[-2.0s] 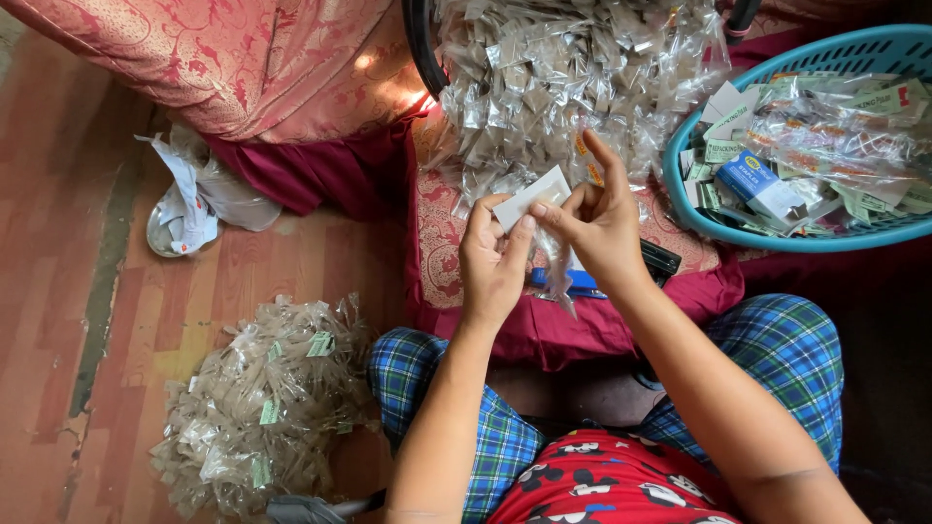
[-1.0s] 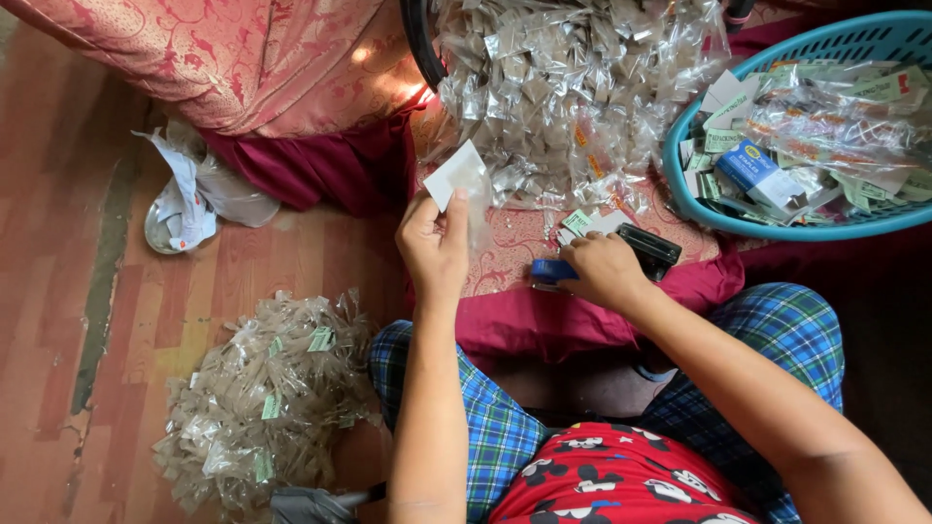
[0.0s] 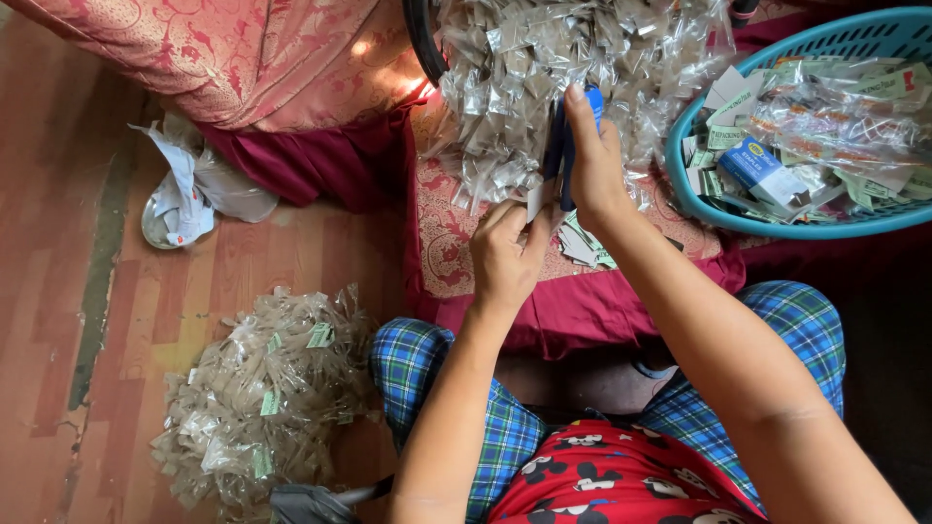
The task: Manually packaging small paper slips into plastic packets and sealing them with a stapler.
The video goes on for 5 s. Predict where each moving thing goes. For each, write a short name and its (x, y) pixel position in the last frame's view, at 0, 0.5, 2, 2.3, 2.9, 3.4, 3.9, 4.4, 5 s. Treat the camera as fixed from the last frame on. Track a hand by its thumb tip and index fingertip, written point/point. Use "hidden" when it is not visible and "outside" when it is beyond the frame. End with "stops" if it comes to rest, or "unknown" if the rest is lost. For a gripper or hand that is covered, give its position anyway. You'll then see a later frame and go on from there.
blue stapler: (571, 143) (557, 216) (582, 267) stops
bundle of plastic packets with header card: (539, 198) (465, 212) (545, 196) (571, 230) stops
bunch of small clear plastic packets: hidden hidden hidden hidden (616, 172) (589, 152) (587, 159) (591, 167) (567, 202)
left hand: (546, 211)/(532, 236) (434, 195)/(436, 209) (569, 232)/(561, 208) (578, 242)/(572, 218) (572, 239)/(565, 216) (593, 234)/(549, 160) (579, 227)/(575, 182) (583, 228)/(570, 178) (577, 212)/(576, 217)
right hand: (570, 89)/(579, 146) (538, 241)/(554, 213) outside/(689, 0) (643, 200)/(625, 190) (603, 182)/(627, 161) (576, 202)/(585, 202) (598, 157)/(599, 154) (596, 152)/(590, 157) (564, 185)/(566, 200)

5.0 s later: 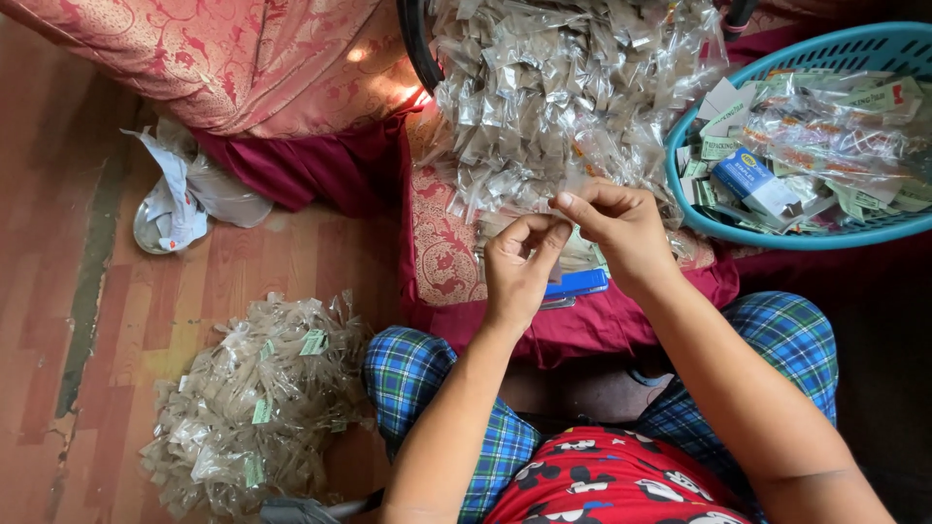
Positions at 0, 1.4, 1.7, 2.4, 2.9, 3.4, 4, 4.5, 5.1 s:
bunch of small clear plastic packets: (561, 215) (513, 216) (543, 230) (559, 225) (552, 223) (542, 235) (502, 218) (499, 225) (544, 235)
left hand: (570, 225)/(569, 230) (519, 202)/(529, 208) (554, 223)/(554, 226) (575, 231)/(578, 230) (553, 216)/(559, 220) (540, 211)/(549, 212) (497, 197)/(503, 194) (500, 206)/(505, 208) (564, 229)/(567, 229)
right hand: (557, 199)/(559, 213) (615, 225)/(617, 212) (578, 210)/(584, 204) (564, 205)/(553, 205) (588, 158)/(584, 155) (535, 202)/(537, 191) (551, 173)/(550, 164) (559, 191)/(559, 189) (534, 184)/(533, 170)

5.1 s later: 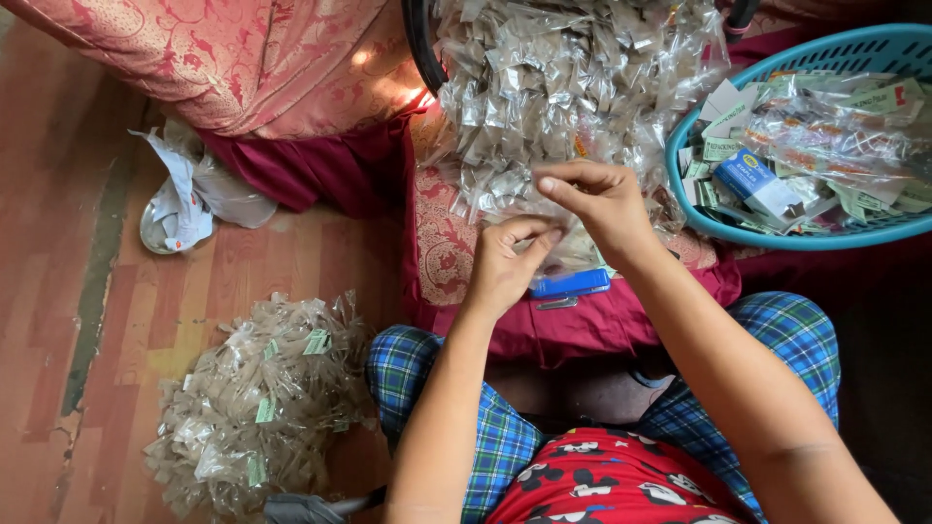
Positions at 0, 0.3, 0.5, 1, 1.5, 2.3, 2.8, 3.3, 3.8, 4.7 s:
bundle of plastic packets with header card: (568, 250) (568, 250) (568, 250) (568, 250) (568, 250) (568, 250) (569, 244) (571, 239) (572, 236) (552, 212)
bunch of small clear plastic packets: (548, 236) (525, 228) (536, 233) (544, 234) (486, 216) (556, 237) (533, 241) (533, 238) (757, 156) (551, 246)
left hand: (567, 230)/(570, 230) (522, 205)/(531, 208) (526, 209)/(534, 208) (540, 208)/(546, 213) (479, 195)/(487, 201) (568, 231)/(568, 233) (531, 207)/(539, 206) (529, 207)/(539, 209) (544, 220)/(549, 209) (510, 198)/(511, 190)
right hand: (538, 184)/(537, 170) (529, 204)/(536, 171) (522, 206)/(533, 174) (533, 188)/(533, 184) (563, 221)/(561, 221) (547, 166)/(548, 156) (522, 200)/(523, 185) (535, 190)/(529, 187) (833, 114)/(806, 126) (537, 190)/(555, 154)

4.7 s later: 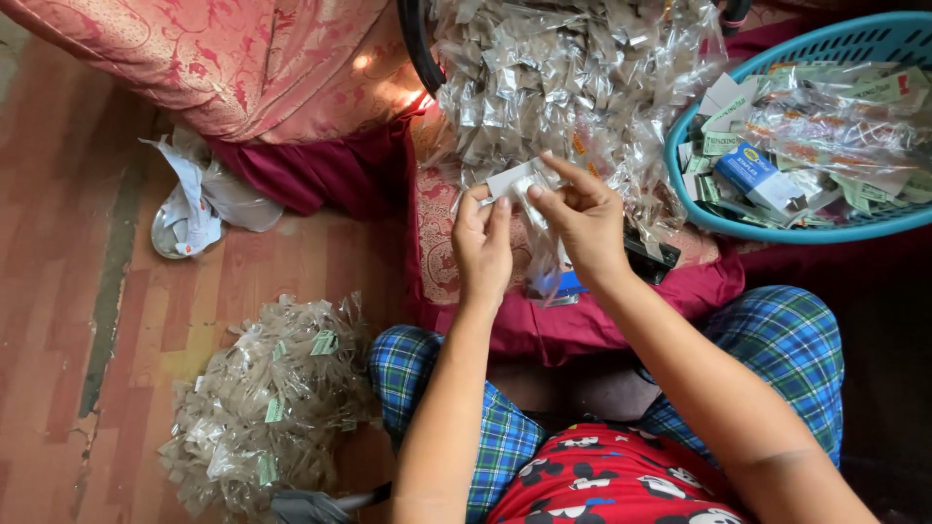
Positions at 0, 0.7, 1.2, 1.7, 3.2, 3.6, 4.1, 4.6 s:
blue stapler: (564, 285) (564, 285) (564, 285) (558, 277) (550, 164) (583, 134) (528, 287) (542, 296)
black hole punch: (651, 258) (651, 258) (651, 258) (651, 258) (651, 258) (651, 258) (651, 258) (657, 224)
bundle of plastic packets with header card: (527, 211) (536, 216) (520, 215) (478, 192) (536, 238) (505, 235) (441, 203) (482, 219)
left hand: (502, 199)/(504, 190) (515, 207)/(521, 201) (511, 199)/(512, 221) (470, 192)/(476, 218) (543, 223)/(540, 232) (504, 210)/(503, 207) (444, 184)/(439, 184) (472, 191)/(470, 190)
right hand: (529, 190)/(547, 155) (519, 201)/(534, 172) (525, 205)/(548, 155) (563, 289)/(563, 267) (584, 106)/(557, 150) (614, 87)/(568, 115) (530, 280)/(538, 258) (666, 222)/(672, 210)

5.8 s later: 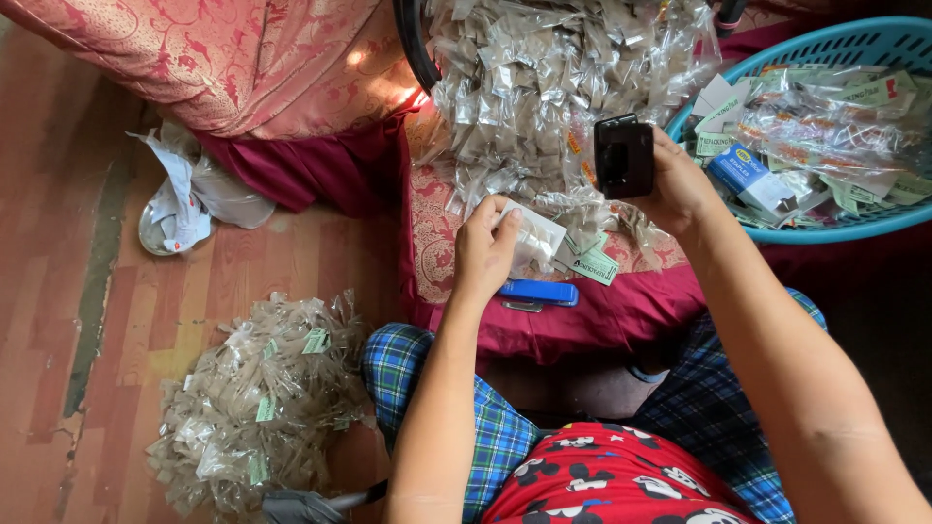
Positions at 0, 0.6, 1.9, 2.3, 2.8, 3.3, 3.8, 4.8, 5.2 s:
black hole punch: (623, 157) (586, 223) (630, 266) stops
bundle of plastic packets with header card: (533, 237) (539, 246) (537, 232) (287, 220) (202, 398) hidden hidden hidden hidden
bunch of small clear plastic packets: hidden hidden hidden hidden (601, 204) (534, 215) (506, 195) (543, 219) (531, 217)
left hand: (516, 212)/(517, 215) (524, 218)/(525, 221) (505, 203)/(503, 198) (212, 239)/(201, 247) (354, 217)/(326, 199) (539, 183)/(537, 172) (510, 192)/(504, 164) (532, 201)/(543, 207) (533, 199)/(528, 197)
right hand: (625, 138)/(623, 142) (583, 200)/(570, 204) (617, 292)/(615, 255) (649, 221)/(648, 217) (601, 197)/(606, 191) (538, 250)/(531, 245) (609, 222)/(591, 221) (552, 272)/(549, 268) (550, 295)/(549, 294)

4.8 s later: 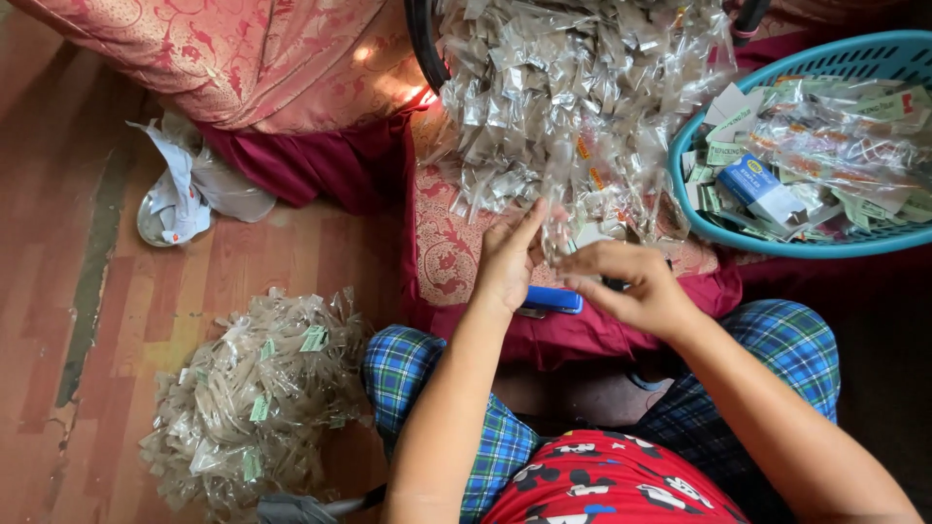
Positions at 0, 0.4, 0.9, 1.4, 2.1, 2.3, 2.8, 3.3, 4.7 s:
bunch of small clear plastic packets: (553, 226) (541, 223) (550, 235) (552, 250) (555, 232) (561, 248) (547, 263) (591, 242) (567, 245)
left hand: (542, 206)/(552, 212) (543, 205)/(538, 202) (542, 207)/(481, 155) (553, 212)/(503, 157) (550, 207)/(556, 217) (563, 222)/(569, 227) (554, 214)/(563, 208) (608, 243)/(611, 242) (570, 208)/(576, 214)
right hand: (562, 281)/(559, 277) (559, 305)/(558, 304) (570, 269)/(570, 262) (541, 206)/(547, 194) (629, 237)/(637, 228) (614, 200)/(619, 202) (589, 281)/(585, 285) (591, 178)/(599, 171) (558, 200)/(558, 191)

